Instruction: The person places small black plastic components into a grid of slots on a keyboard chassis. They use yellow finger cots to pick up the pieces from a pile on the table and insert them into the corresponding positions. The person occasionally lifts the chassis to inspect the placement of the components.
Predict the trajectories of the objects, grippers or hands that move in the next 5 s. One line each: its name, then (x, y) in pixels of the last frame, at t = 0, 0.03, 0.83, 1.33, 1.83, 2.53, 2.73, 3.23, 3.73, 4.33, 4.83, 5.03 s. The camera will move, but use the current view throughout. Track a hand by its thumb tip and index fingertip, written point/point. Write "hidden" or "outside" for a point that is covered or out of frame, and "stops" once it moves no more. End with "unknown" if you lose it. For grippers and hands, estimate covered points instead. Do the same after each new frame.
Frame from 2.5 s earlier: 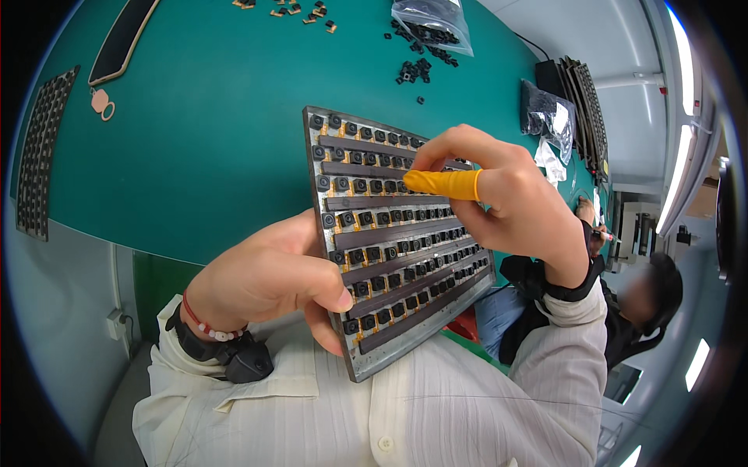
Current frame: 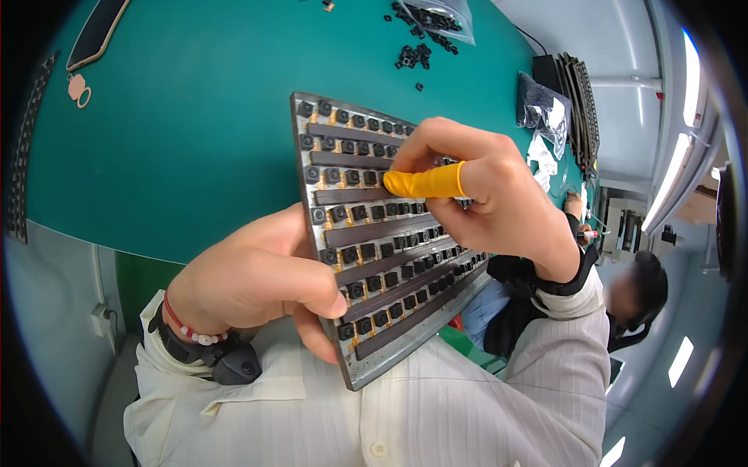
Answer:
metal tray with rows of black components: (393, 228) (394, 227) (399, 225) (402, 223) (406, 224) (408, 224) (403, 222) (396, 221) (408, 239) (402, 235) (408, 229) (407, 227)
left hand: (339, 296)/(372, 222) (338, 295)/(372, 221) (339, 294)/(372, 216) (351, 290)/(388, 217) (352, 287)/(393, 217) (316, 269)/(356, 188) (297, 260)/(348, 185) (280, 250)/(341, 179) (348, 294)/(368, 200) (370, 306)/(389, 218) (350, 295)/(377, 206) (327, 286)/(358, 198)
right hand: (440, 187)/(409, 184) (444, 186)/(413, 181) (458, 187)/(419, 173) (469, 183)/(433, 169) (500, 204)/(470, 190) (507, 232)/(487, 212) (504, 236)/(486, 213) (477, 250)/(484, 214) (469, 236)/(433, 220) (451, 240)/(417, 234) (478, 208)/(440, 199) (499, 204)/(473, 193)

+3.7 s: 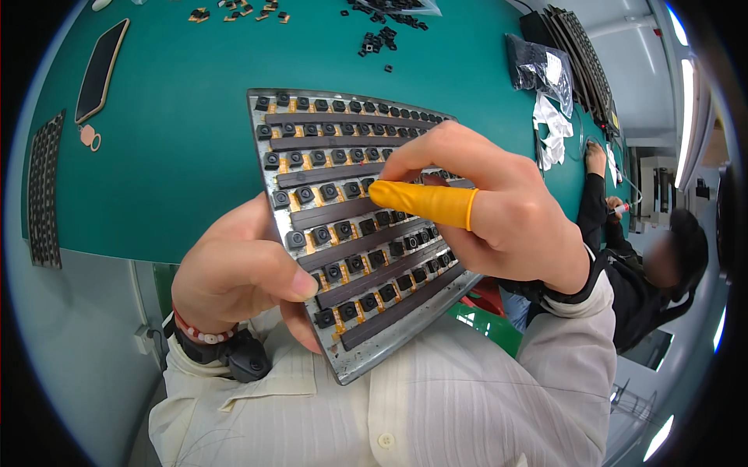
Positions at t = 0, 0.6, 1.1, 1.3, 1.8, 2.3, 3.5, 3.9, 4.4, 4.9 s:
metal tray with rows of black components: (372, 217) (360, 213) (370, 207) (374, 206) (368, 209) (361, 215) (369, 199) (375, 194) (377, 192) (390, 194)
left hand: (298, 274)/(339, 187) (320, 285)/(359, 200) (303, 275)/(349, 191) (284, 268)/(332, 187) (253, 270)/(314, 174) (268, 279)/(310, 185) (209, 250)/(282, 167) (208, 234)/(283, 162) (196, 225)/(281, 158) (198, 222)/(278, 153)
right hand: (447, 207)/(390, 193) (426, 213)/(379, 211) (451, 174)/(398, 171) (482, 167)/(444, 160) (486, 190)/(452, 174) (445, 206)/(409, 192) (519, 199)/(509, 183) (517, 207)/(513, 192) (502, 242)/(505, 192) (484, 241)/(479, 189)

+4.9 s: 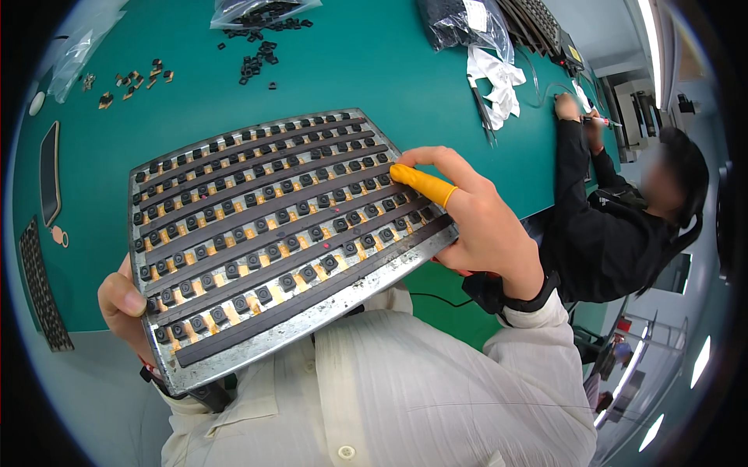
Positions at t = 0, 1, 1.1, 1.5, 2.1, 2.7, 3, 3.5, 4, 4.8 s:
metal tray with rows of black components: (290, 218) (269, 238) (272, 238) (262, 244) (255, 245) (248, 252) (240, 247) (252, 238) (264, 237) (288, 228)
left hand: (137, 293)/(186, 211) (158, 311)/(195, 218) (160, 309)/(198, 220) (170, 308)/(217, 226) (187, 321)/(241, 236) (186, 321)/(239, 235) (180, 318)/(236, 234) (176, 306)/(226, 231) (169, 304)/(220, 225) (180, 343)/(124, 267)
right hand: (428, 231)/(402, 177) (399, 258)/(376, 184) (391, 266)/(366, 188) (372, 287)/(329, 207) (350, 319)/(290, 242) (335, 327)/(267, 267) (332, 328)/(263, 261) (370, 292)/(322, 216) (394, 267)/(367, 202) (381, 262)/(409, 203)

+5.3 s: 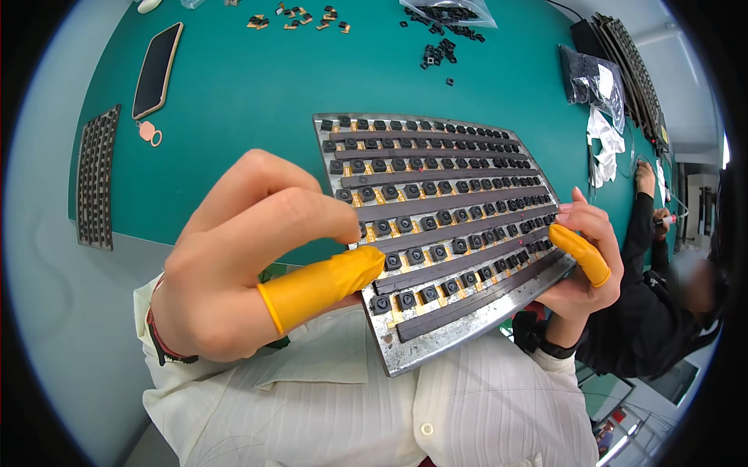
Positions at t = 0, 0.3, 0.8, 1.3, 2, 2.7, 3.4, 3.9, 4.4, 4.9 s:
metal tray with rows of black components: (442, 217) (442, 219) (451, 219) (460, 216) (481, 212) (487, 209) (484, 209) (487, 205) (498, 201) (494, 208)
left hand: (341, 308)/(346, 265) (346, 305)/(369, 258) (326, 294)/(380, 267) (363, 285)/(393, 231) (434, 248)/(459, 166) (466, 208)/(488, 132) (350, 190)/(382, 112) (347, 205)/(355, 67) (349, 184)/(348, 56) (371, 221)/(350, 88)
right hand: (507, 283)/(554, 224) (505, 284)/(553, 226) (510, 280)/(555, 224) (513, 276)/(553, 228) (526, 255)/(560, 215) (531, 264)/(537, 232) (534, 261)/(538, 226) (550, 248)/(567, 218) (547, 249)/(563, 219) (552, 259)/(547, 226)

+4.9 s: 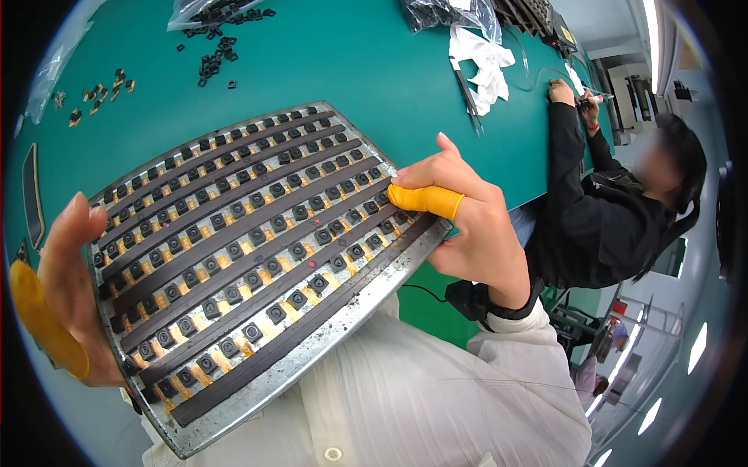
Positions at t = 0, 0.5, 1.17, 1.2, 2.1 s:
left hand: (130, 318)/(77, 210) (91, 298)/(64, 203) (94, 303)/(73, 209) (94, 303)/(73, 209) (80, 276)/(76, 201)
right hand: (431, 230)/(400, 199) (418, 213)/(416, 174) (423, 216)/(410, 183) (423, 216)/(412, 183) (416, 223)/(416, 197)

